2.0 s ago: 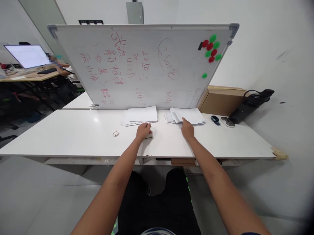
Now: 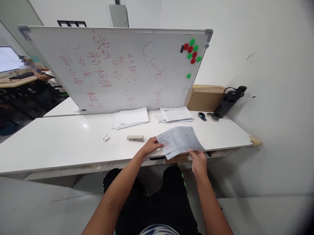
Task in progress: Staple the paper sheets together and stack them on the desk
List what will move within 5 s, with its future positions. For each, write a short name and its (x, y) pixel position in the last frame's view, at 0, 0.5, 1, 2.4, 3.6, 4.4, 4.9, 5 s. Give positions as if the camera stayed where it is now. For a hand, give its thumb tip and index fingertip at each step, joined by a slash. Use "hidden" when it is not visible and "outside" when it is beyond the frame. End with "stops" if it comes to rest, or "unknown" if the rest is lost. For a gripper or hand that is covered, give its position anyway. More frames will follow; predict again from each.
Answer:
printed form sheet with red stamp: (180, 141) (190, 166) hidden (165, 141) hidden hidden hidden hidden
testing report cover sheet: (176, 114) (176, 114) (176, 114) (175, 114) (168, 137) (165, 141) stops
left hand: (164, 144)/(165, 140) (158, 136)/(164, 141) (153, 133)/(160, 138) (153, 136)/(155, 135) (149, 132)/(154, 136) (152, 137)/(155, 137) stops

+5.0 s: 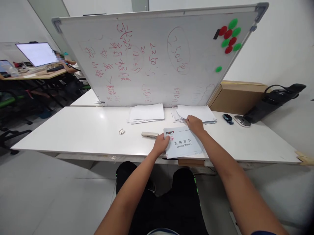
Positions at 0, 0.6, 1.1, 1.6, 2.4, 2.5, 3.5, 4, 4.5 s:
testing report cover sheet: (184, 143) (183, 142) (182, 143) (173, 143) hidden hidden hidden hidden hidden
white paper sheets: (196, 114) (196, 114) (197, 114) (189, 138) (186, 142) (185, 143) (186, 140) (188, 145) (184, 188)
left hand: (168, 137)/(171, 138) (168, 137)/(171, 138) (168, 137)/(171, 138) (168, 134)/(170, 138) (172, 136)/(172, 136) (172, 136)/(172, 136) (173, 140)/(172, 138) (175, 144)/(174, 143) (169, 178)/(167, 175)
right hand: (187, 120)/(188, 121) (186, 118)/(189, 120) (192, 114)/(191, 116) (183, 150)/(180, 143) (176, 152)/(174, 144) (188, 146)/(191, 138) (192, 143)/(192, 139) (195, 152)/(194, 148) (198, 197)/(189, 193)

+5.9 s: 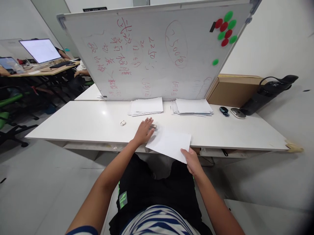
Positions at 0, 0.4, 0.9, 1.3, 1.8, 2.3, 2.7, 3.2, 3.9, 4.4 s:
white paper sheets: (169, 143) (170, 143) (170, 143) (170, 143) (170, 143) (168, 143) (169, 143) (169, 142) (170, 144) (196, 139)
left hand: (153, 130)/(154, 121) (155, 133)/(158, 125) (151, 132)/(158, 127) (152, 132)/(158, 127) (151, 132)/(158, 128) (160, 117)/(160, 118) (162, 119)/(160, 116) (162, 120)/(161, 115) (158, 111)/(160, 113) (155, 109)/(159, 113)
right hand: (181, 148)/(179, 145) (181, 149)/(179, 146) (181, 149)/(179, 147) (181, 149)/(179, 147) (180, 150)/(179, 147) (180, 149)/(178, 146) (180, 149)/(178, 146) (180, 149)/(178, 146) (181, 150)/(180, 147) (209, 152)/(206, 148)

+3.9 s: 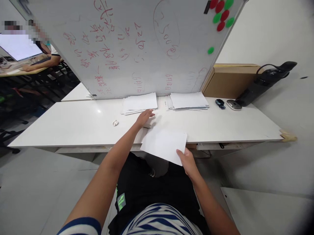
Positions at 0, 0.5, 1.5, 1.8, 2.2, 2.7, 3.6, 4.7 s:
beige stapler: (146, 126) (146, 126) (146, 126) (146, 126) (146, 126) (146, 126) (146, 126) (144, 119)
white paper sheets: (165, 144) (191, 138) (183, 138) (178, 129) (156, 97) (140, 102) stops
left hand: (151, 109)/(154, 111) (147, 107)/(152, 111) (146, 107)/(152, 112) (145, 107)/(151, 112) (146, 113)/(150, 117) (150, 117)/(150, 122) (152, 119)/(152, 123) (150, 118)/(146, 121)
right hand: (177, 149)/(175, 145) (205, 150)/(202, 145) (197, 147)/(196, 143) (191, 137)/(192, 132) (166, 102)/(168, 99) (150, 101)/(152, 100) (177, 124)/(181, 119) (178, 124)/(182, 119)

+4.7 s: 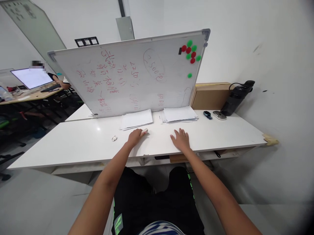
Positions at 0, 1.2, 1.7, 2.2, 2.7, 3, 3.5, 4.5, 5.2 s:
white sheet with printed underside: (180, 114) (179, 114) (180, 114) (179, 115) (177, 109) (179, 130) (168, 138) (167, 137) hidden
white paper sheets: hidden hidden hidden hidden (165, 116) (165, 116) (165, 116) (170, 116) (167, 137)
left hand: (146, 131)/(143, 134) (143, 134)/(140, 134) (143, 134)/(140, 135) (143, 134)/(140, 135) (143, 134)/(140, 133) (144, 137)/(145, 135) (155, 136)/(156, 138) (153, 136)/(154, 138) (151, 135)/(153, 138)
right hand: (172, 135)/(175, 131) (172, 120)/(171, 121) (171, 119)/(174, 120) (171, 117)/(174, 119) (179, 113)/(181, 113) (183, 142)/(182, 138) (161, 153)/(157, 146) (181, 122)/(179, 121) (188, 150)/(183, 144)

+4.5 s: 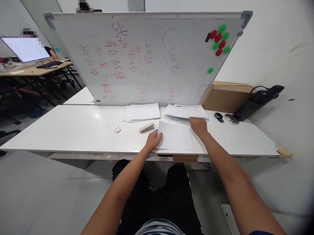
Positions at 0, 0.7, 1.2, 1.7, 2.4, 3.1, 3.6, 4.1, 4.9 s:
white paper sheets: (181, 113) (176, 136) (178, 139) (179, 141) (180, 132) (165, 134) (168, 137) (171, 140) (183, 149)
left hand: (161, 133)/(162, 135) (159, 131)/(161, 135) (164, 133)/(163, 136) (166, 135)/(164, 136) (161, 136)/(159, 130) (155, 138)/(154, 131) (159, 139)/(157, 136) (161, 141)/(159, 138) (160, 142)/(159, 128)
right hand: (192, 121)/(190, 120) (198, 153)/(192, 145) (200, 159)/(195, 151) (197, 160)/(197, 154) (191, 141)/(192, 136) (179, 135)/(178, 131) (176, 140)/(175, 137) (178, 144)/(176, 141) (190, 159)/(190, 156)

